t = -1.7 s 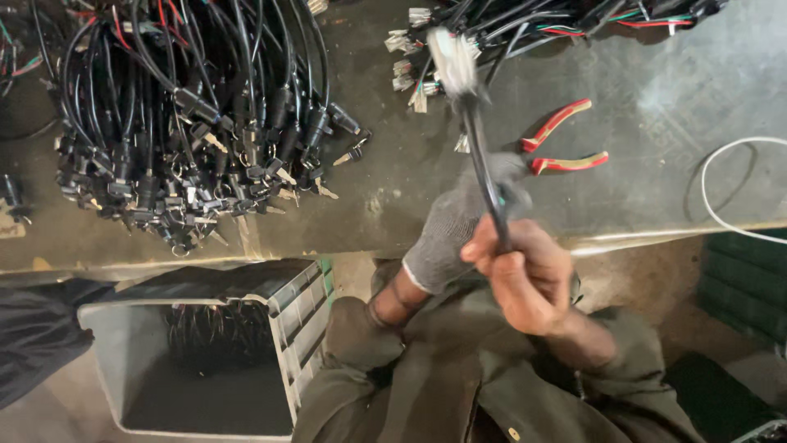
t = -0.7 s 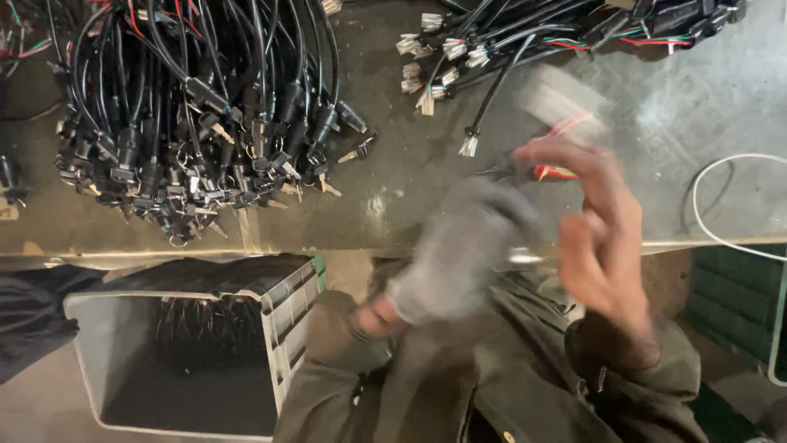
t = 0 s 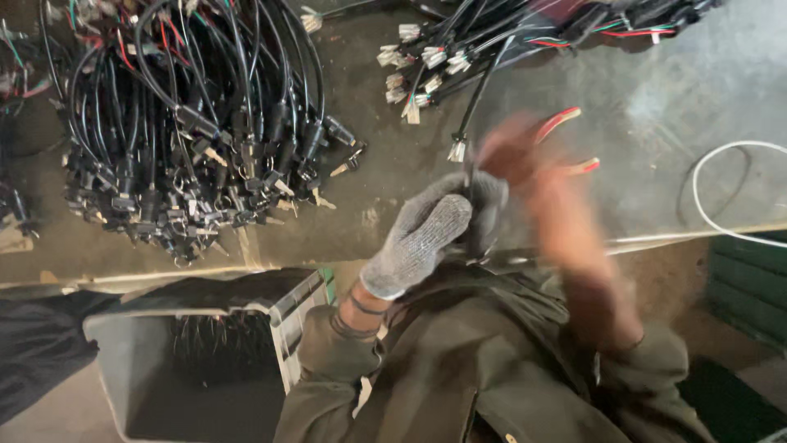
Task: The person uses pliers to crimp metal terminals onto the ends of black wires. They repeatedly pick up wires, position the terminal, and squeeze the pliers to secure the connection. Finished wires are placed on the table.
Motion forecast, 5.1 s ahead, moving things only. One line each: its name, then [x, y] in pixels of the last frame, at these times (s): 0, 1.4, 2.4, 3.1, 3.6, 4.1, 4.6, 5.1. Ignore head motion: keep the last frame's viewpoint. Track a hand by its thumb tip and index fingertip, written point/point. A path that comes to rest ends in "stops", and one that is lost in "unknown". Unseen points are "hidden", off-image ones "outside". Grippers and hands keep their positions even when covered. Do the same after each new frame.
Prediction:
red and yellow long-nose pliers: [556, 143] [556, 143] [556, 143] [556, 143] [556, 143] [556, 143] [593, 170] [503, 222]
black cable with key switch: [475, 154] [434, 170] [485, 145] [569, 158] [574, 170] [498, 145] [510, 160] [517, 170]
left hand: [467, 210]/[487, 194] [488, 228]/[477, 192] [492, 226]/[500, 215] [468, 228]/[470, 171] [470, 240]/[471, 202] [453, 206]/[473, 200] [452, 212]/[479, 197] [454, 228]/[464, 193]
right hand: [521, 163]/[496, 141] [495, 217]/[485, 219] [485, 242]/[477, 238] [512, 216]/[492, 194] [510, 225]/[488, 203] [500, 184]/[531, 105] [541, 195]/[530, 192] [493, 230]/[500, 207]

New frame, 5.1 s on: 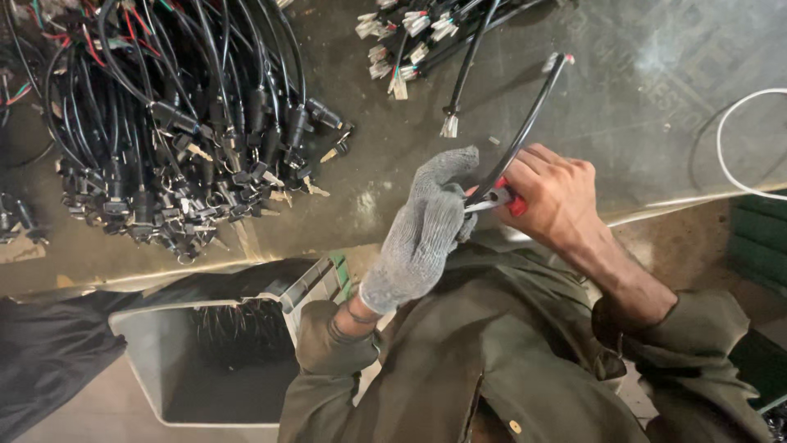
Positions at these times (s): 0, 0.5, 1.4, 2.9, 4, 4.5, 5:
red and yellow long-nose pliers: [504, 198] [499, 200] [504, 209] [542, 120] stops
black cable with key switch: [516, 141] [471, 123] [528, 160] [190, 37] stops
black cable with key switch: hidden hidden hidden hidden [420, 170] [573, 245] [434, 107]
left hand: [453, 207]/[463, 169] [478, 222]/[447, 165] [473, 247]/[479, 180] [478, 161]/[455, 116] [430, 189]/[435, 171] [530, 267]/[542, 259] [438, 181]/[460, 153]

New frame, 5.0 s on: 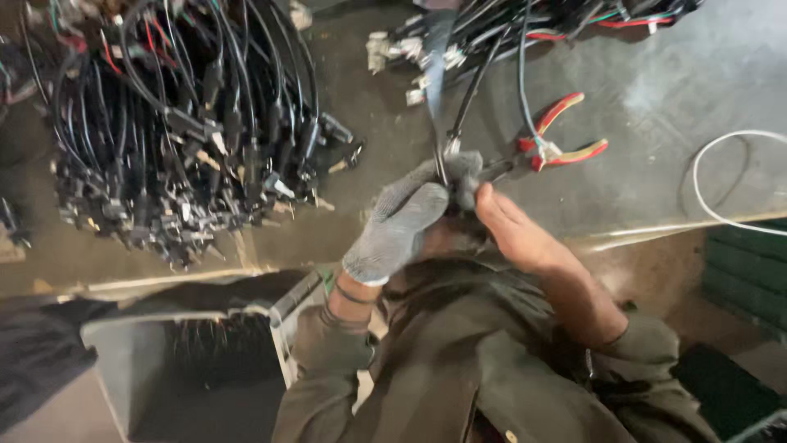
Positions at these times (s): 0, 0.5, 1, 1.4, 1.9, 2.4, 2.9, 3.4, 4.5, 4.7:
red and yellow long-nose pliers: [541, 148] [541, 148] [541, 148] [541, 148] [541, 148] [541, 148] [593, 162] [505, 219] [492, 227] [501, 235]
black cable with key switch: [437, 129] [392, 210] [411, 167] [419, 162] [427, 183] [396, 124] [524, 138] [531, 170] [511, 150] [526, 204]
left hand: [440, 199]/[461, 174] [477, 217]/[444, 161] [483, 218]/[465, 160] [490, 242]/[497, 193] [480, 240]/[487, 227] [415, 190]/[432, 174] [463, 217]/[489, 204] [449, 214]/[461, 175] [462, 229]/[454, 173] [478, 267]/[476, 195]
right hand: [481, 189]/[458, 175] [498, 206]/[495, 174] [492, 220]/[484, 194] [492, 219]/[488, 228] [483, 248]/[460, 241] [492, 222]/[505, 147] [549, 187]/[540, 176] [468, 218]/[506, 207] [479, 236]/[494, 218] [483, 225]/[487, 202]

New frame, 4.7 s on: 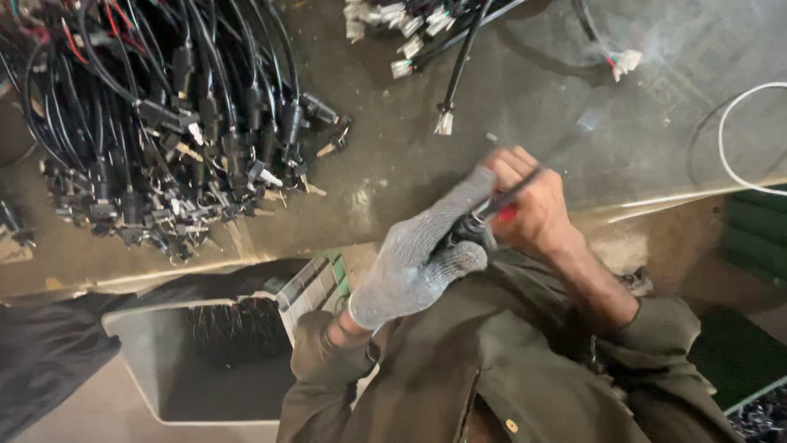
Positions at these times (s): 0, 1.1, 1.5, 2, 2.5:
red and yellow long-nose pliers: [502, 213] [531, 115] stops
black cable with key switch: [526, 181] [270, 25] stops
black cable with key switch: [585, 21] [581, 106] [580, 134] [537, 157] [514, 185]
left hand: [479, 248]/[472, 173] [405, 164]/[367, 110] [489, 164]/[451, 98] [480, 196]/[478, 151] [472, 200]/[479, 164]

